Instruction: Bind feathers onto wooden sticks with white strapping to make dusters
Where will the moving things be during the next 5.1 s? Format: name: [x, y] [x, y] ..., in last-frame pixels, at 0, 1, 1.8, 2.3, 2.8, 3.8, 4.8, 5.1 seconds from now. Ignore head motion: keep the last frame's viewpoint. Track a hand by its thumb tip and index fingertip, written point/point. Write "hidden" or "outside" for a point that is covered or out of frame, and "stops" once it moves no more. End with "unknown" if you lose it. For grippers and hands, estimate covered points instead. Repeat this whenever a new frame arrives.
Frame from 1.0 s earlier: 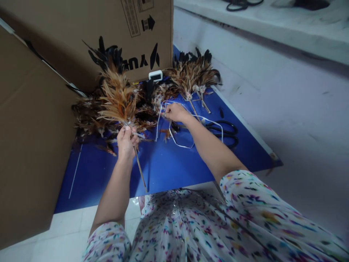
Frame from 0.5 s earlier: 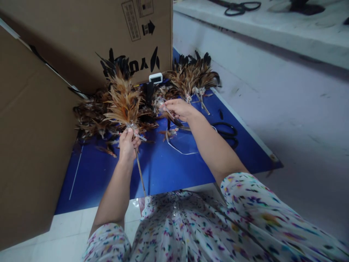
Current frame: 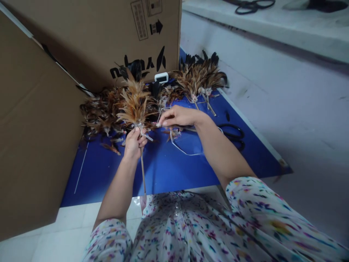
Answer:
brown and black feather duster on a wooden stick: [135, 108] [151, 104] [145, 108] [143, 101] [150, 99] [147, 100] [124, 99] [121, 101]
small brown feather tuft: [161, 121] [152, 123] hidden hidden hidden hidden hidden hidden
left hand: [141, 125]/[142, 130] [152, 130]/[153, 133] [149, 128]/[147, 133] unknown
right hand: [163, 125]/[159, 126] [155, 126]/[151, 127] [155, 111]/[155, 108] [139, 126]/[146, 131] [142, 123]/[145, 128] [143, 126]/[147, 132] [162, 118]/[160, 118] [174, 124]/[172, 128]

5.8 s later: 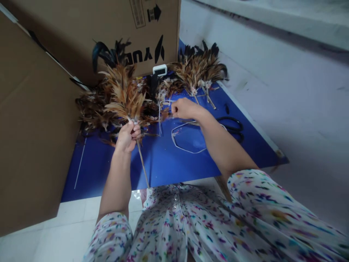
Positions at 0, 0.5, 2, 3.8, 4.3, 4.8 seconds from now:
brown and black feather duster on a wooden stick: [126, 98] [135, 98] [145, 98] [149, 96] [85, 90] [79, 104]
small brown feather tuft: [166, 113] [145, 114] hidden hidden hidden hidden
left hand: [134, 119]/[137, 124] [142, 121]/[144, 127] [151, 122]/[148, 130] [155, 126]/[151, 134] [106, 118]/[108, 126] [100, 129]/[102, 135]
right hand: [176, 115]/[175, 117] [145, 121]/[147, 120] [140, 121]/[144, 123] [140, 117]/[141, 122] [147, 126]/[145, 126] [140, 134]/[138, 134]

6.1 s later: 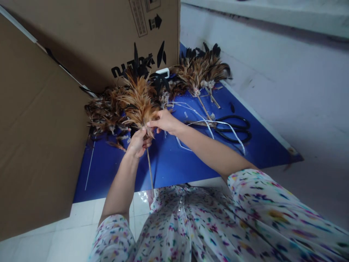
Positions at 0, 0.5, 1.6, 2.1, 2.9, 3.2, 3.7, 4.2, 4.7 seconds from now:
brown and black feather duster on a wooden stick: [141, 104] [143, 104] [90, 106] [86, 108] [130, 105] [137, 106] [141, 105] stops
brown feather tuft with pale down: hidden hidden [128, 123] [121, 120] [148, 114] [154, 117] [152, 118] [147, 119] [148, 118]
left hand: [149, 125]/[152, 131] [150, 126]/[152, 132] [111, 125]/[111, 135] [109, 124]/[110, 136] [143, 123]/[139, 132] [148, 124]/[146, 132] [151, 127]/[149, 134] [153, 128]/[152, 135] [158, 135]/[153, 136]
right hand: [147, 125]/[148, 123] [145, 126]/[149, 125] [132, 128]/[130, 128] [127, 124]/[127, 124] [149, 124]/[151, 122] [153, 125]/[150, 123] [151, 128]/[151, 126] [146, 128]/[148, 129] [145, 130]/[150, 130]

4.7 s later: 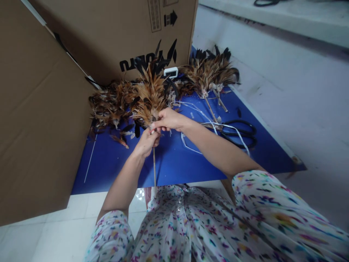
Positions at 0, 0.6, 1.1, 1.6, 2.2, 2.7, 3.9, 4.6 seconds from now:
brown and black feather duster on a wooden stick: [151, 100] [150, 100] [152, 98] [166, 92] [169, 92] [165, 94] [65, 107] [110, 102]
golden brown feather tuft: hidden [121, 141] [121, 141] [121, 141] [121, 141] [121, 141] [119, 140] [151, 111]
left hand: [164, 132]/[159, 133] [157, 127]/[158, 131] [158, 128]/[156, 132] [168, 131]/[163, 130] [167, 126]/[168, 134] [166, 127]/[167, 134] [95, 136]/[98, 144] [128, 124]/[127, 132]
right hand: [151, 127]/[156, 126] [149, 127]/[155, 125] [153, 127]/[155, 129] [149, 118]/[151, 123] [155, 115]/[153, 126] [150, 117]/[147, 129] [121, 146]/[123, 146] [147, 124]/[148, 122]

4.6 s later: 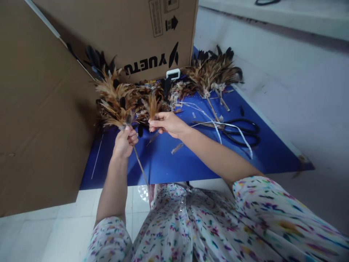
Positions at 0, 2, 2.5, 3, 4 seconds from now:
brown and black feather duster on a wooden stick: [116, 104] [160, 97] [157, 98] [162, 96] [165, 94]
golden brown feather tuft: [153, 111] [167, 115] [163, 117] hidden hidden
right hand: [150, 123]/[150, 122] [153, 123]/[159, 122] [154, 125]/[159, 127] [149, 120]/[146, 116] [153, 119]/[155, 125]

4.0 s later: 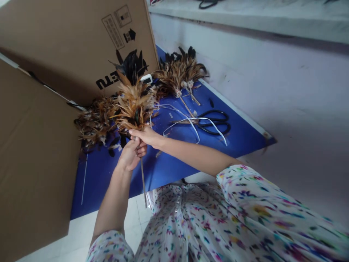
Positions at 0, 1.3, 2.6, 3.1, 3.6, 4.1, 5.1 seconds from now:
brown and black feather duster on a wooden stick: [134, 106] [117, 93] [127, 94] [126, 96] [127, 91] [136, 88] [106, 98]
long white strapping: [191, 119] [191, 119] [184, 120] [187, 120] [200, 128] [186, 140] [159, 132]
left hand: [144, 136]/[138, 144] [130, 115]/[130, 121] [138, 117]/[138, 122] [139, 117]/[137, 122] [143, 115]/[142, 121] [151, 111]/[152, 118] [125, 122]/[125, 126]
right hand: [129, 131]/[132, 136] [155, 133]/[152, 135] [171, 112]/[171, 111] [172, 108]/[172, 110] [172, 117]/[175, 115] [164, 132]/[166, 127] [202, 84]/[201, 82]

